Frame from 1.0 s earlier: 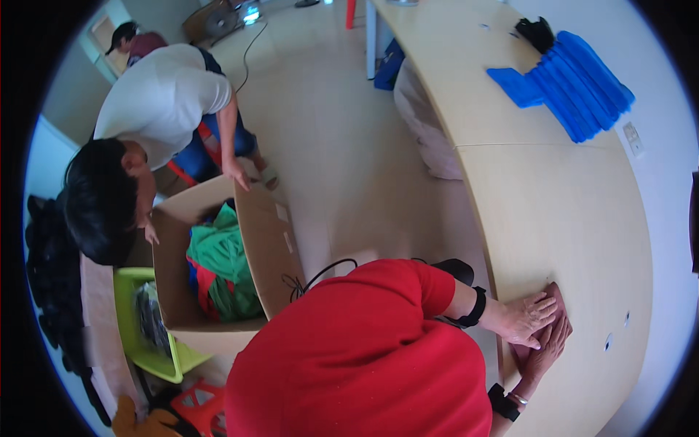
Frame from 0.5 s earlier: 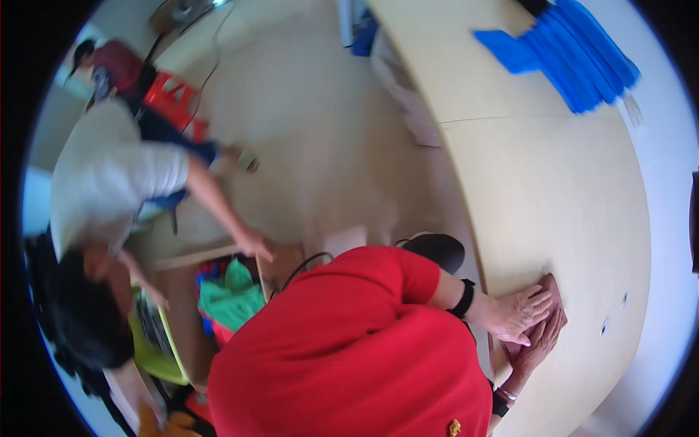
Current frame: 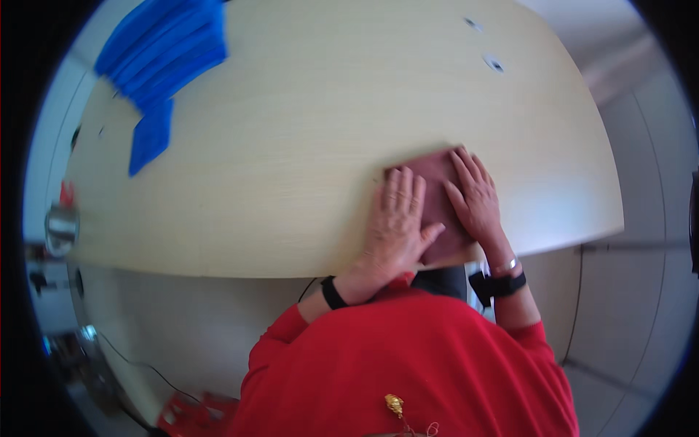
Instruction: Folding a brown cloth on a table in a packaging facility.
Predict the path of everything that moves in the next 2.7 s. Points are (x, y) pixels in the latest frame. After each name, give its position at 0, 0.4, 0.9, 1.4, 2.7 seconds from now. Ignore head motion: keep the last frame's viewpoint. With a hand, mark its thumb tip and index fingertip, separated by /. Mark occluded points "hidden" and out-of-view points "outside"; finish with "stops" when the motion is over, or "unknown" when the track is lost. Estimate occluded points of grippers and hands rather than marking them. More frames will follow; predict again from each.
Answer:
folded brown cloth: (434, 205) (450, 204) (435, 244) (406, 250) (396, 246)
left hand: (438, 228)/(419, 181) (413, 209)/(404, 172) (413, 221)/(406, 188) (393, 239)/(394, 219) (378, 234)/(382, 216)
right hand: (449, 187)/(456, 156) (486, 181)/(491, 157) (471, 257)/(488, 239) (440, 261)/(454, 244) (447, 255)/(465, 238)

